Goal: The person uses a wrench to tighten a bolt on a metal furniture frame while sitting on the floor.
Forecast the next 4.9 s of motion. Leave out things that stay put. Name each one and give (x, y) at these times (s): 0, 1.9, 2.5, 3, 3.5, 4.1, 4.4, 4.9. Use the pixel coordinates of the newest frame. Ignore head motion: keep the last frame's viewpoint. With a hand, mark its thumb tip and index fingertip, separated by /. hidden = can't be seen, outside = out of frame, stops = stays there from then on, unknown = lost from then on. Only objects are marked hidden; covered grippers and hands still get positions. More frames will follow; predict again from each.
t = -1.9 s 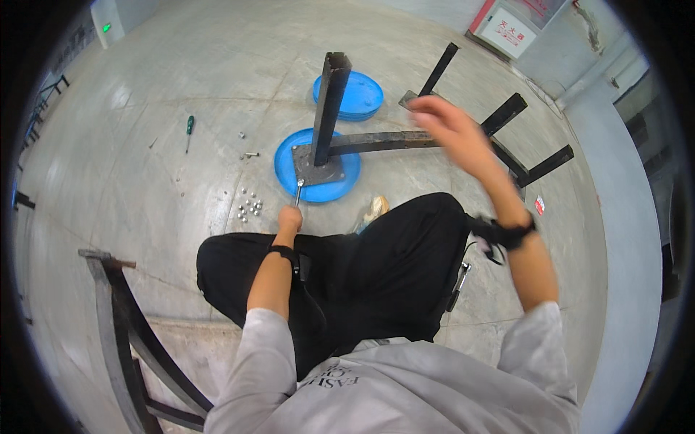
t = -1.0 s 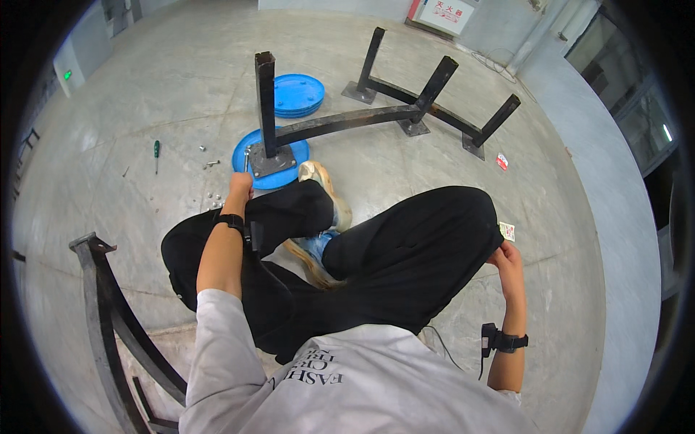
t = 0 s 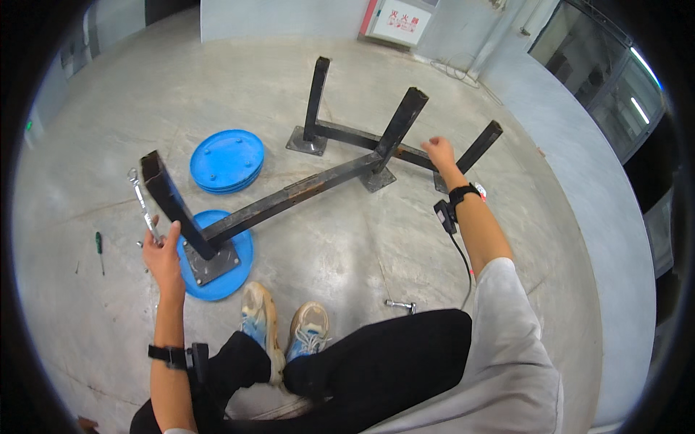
silver combination wrench: (146, 212) (203, 308) (201, 306) (192, 305) (203, 295) (208, 304) (208, 302) (198, 305)
left hand: (177, 225)/(161, 218) (212, 316)/(214, 315) (208, 317)/(211, 320) (207, 312)/(213, 319) (205, 311)/(209, 315) (218, 315)/(222, 316) (212, 316)/(219, 321) (200, 318)/(204, 329)
right hand: (423, 144)/(433, 142) (290, 236)/(291, 226) (240, 319)/(242, 316) (394, 130)/(392, 130) unknown

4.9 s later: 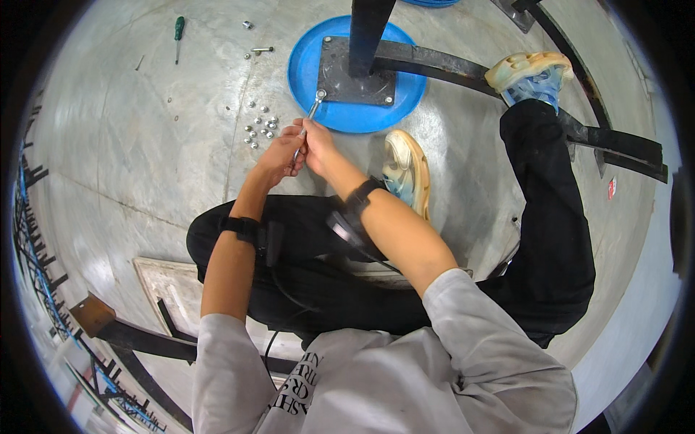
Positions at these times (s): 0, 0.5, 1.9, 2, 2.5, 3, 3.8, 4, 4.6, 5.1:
silver combination wrench: (309, 118) (310, 122) (303, 122) (298, 117) (298, 115) (291, 122) (328, 122) (300, 111) (299, 106) (295, 102)
left hand: (306, 135)/(306, 151) (305, 135)/(313, 142) (304, 130)/(298, 149) (301, 126)/(289, 141) (302, 129)/(287, 142) (291, 138)/(273, 151) (329, 126)/(335, 134) (299, 116)/(300, 133) (291, 113)/(273, 131) (289, 105)/(266, 121)
right hand: (309, 118)/(296, 123) (308, 131)/(297, 143) (449, 158)/(443, 160) (406, 162)/(402, 165) (299, 120)/(286, 133) (277, 130)/(263, 139) (348, 145)/(341, 145) (363, 178)/(352, 173) (387, 176)/(375, 171) (383, 181)/(373, 177)

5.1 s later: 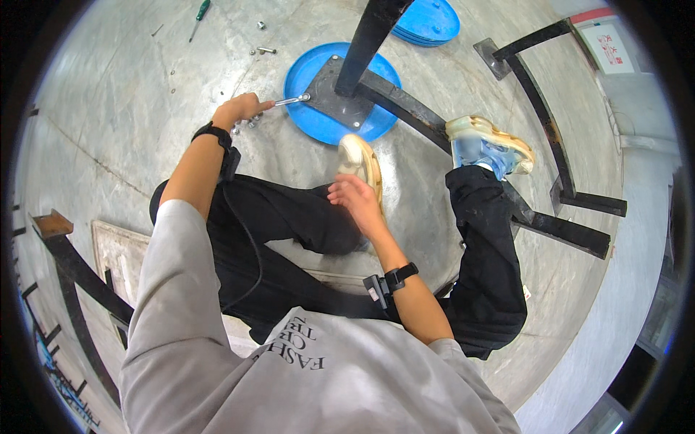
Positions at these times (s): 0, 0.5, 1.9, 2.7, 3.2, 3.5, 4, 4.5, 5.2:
silver combination wrench: (281, 103) (317, 119) (326, 111) (549, 175) (596, 214) (620, 293) (532, 191) (463, 159) (477, 150)
left hand: (276, 103)/(250, 114) (333, 131)/(336, 133) (325, 112)/(332, 126) (398, 116)/(380, 111) (382, 163)/(372, 149) (467, 220)/(463, 206) (333, 261)/(330, 257) (369, 23)/outside (364, 137)/(348, 116)
right hand: (345, 182)/(336, 179) (346, 181)/(336, 176) (353, 178)/(343, 173) (548, 183)/(523, 168) (589, 234)/(573, 196) (612, 299)/(607, 271) (528, 204)/(515, 189) (465, 149)/(461, 155) (475, 143)/(472, 142)

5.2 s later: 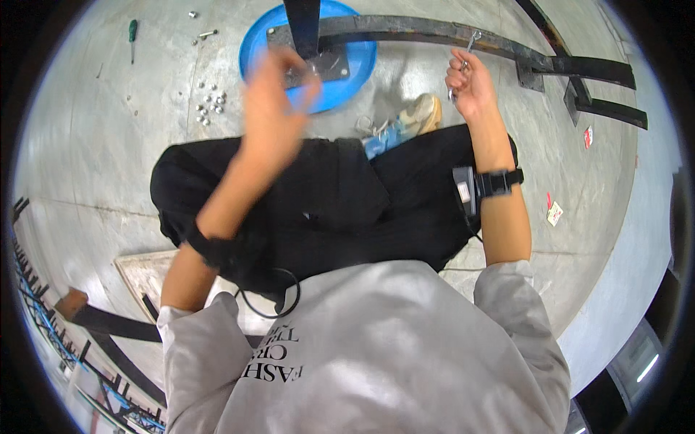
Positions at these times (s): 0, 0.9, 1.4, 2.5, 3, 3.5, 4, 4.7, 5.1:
silver combination wrench: (464, 62) (409, 195) (382, 169) (355, 186) (414, 106) (298, 107) (305, 79) (371, 79) (355, 97)
left hand: (316, 86)/(289, 71) (329, 207)/(325, 200) (337, 251)/(343, 249) (340, 157)/(339, 150) (312, 147)/(315, 137) (263, 2)/outside (298, 43)/(288, 14) (282, 43)/(275, 38) (277, 52)/(277, 55)
right hand: (459, 54)/(455, 54) (400, 218)/(405, 221) (380, 200)/(381, 183) (362, 209)/(371, 209) (426, 125)/(415, 126) (301, 111)/(306, 121) (313, 78)/(332, 79) (380, 90)/(376, 97) (363, 105)/(361, 113)

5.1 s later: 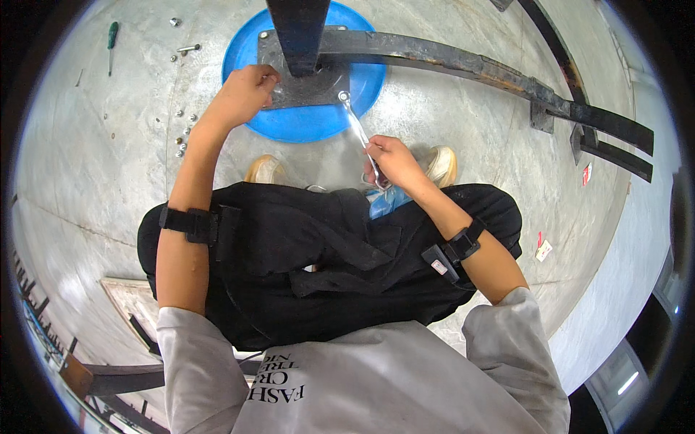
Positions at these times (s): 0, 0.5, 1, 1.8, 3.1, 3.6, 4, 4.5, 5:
silver combination wrench: (362, 138) (352, 142) (355, 142) (355, 139) (375, 130) (360, 141) (345, 141) (387, 116) (375, 137)
left hand: (277, 80)/(276, 81) (287, 96)/(286, 95) (297, 109)/(295, 107) (237, 81)/(225, 73) (232, 75)/(226, 68) stops
right hand: (370, 149)/(366, 156) (357, 150)/(351, 156) (350, 151)/(348, 161) (348, 142)/(349, 155) (392, 143)/(391, 156) (359, 148)/(353, 159) (345, 145)/(336, 154) (394, 124)/(403, 137) (381, 147)/(377, 159)

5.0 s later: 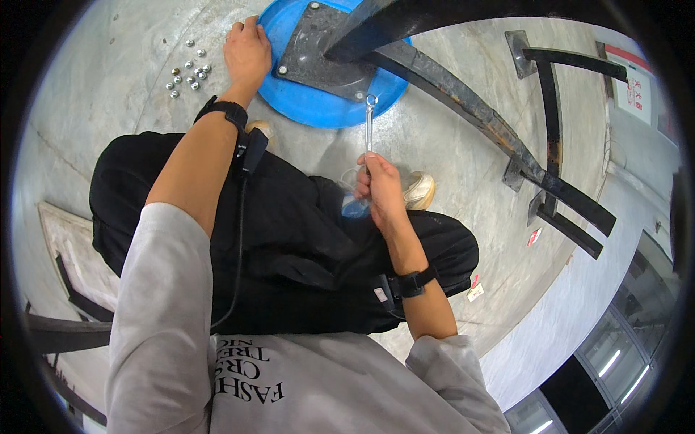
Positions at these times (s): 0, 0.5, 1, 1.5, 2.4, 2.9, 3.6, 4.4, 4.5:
silver combination wrench: (369, 144) (340, 135) (392, 118) (357, 143) (395, 120) (395, 121) (391, 133) (367, 140) (387, 122)
right hand: (372, 156)/(364, 165) (341, 140)/(330, 149) (401, 125)/(407, 139) (358, 153)/(348, 159) (409, 131)/(412, 136) (410, 132)/(411, 133) (397, 150)/(389, 154) (370, 152)/(364, 163) (401, 135)/(404, 152)

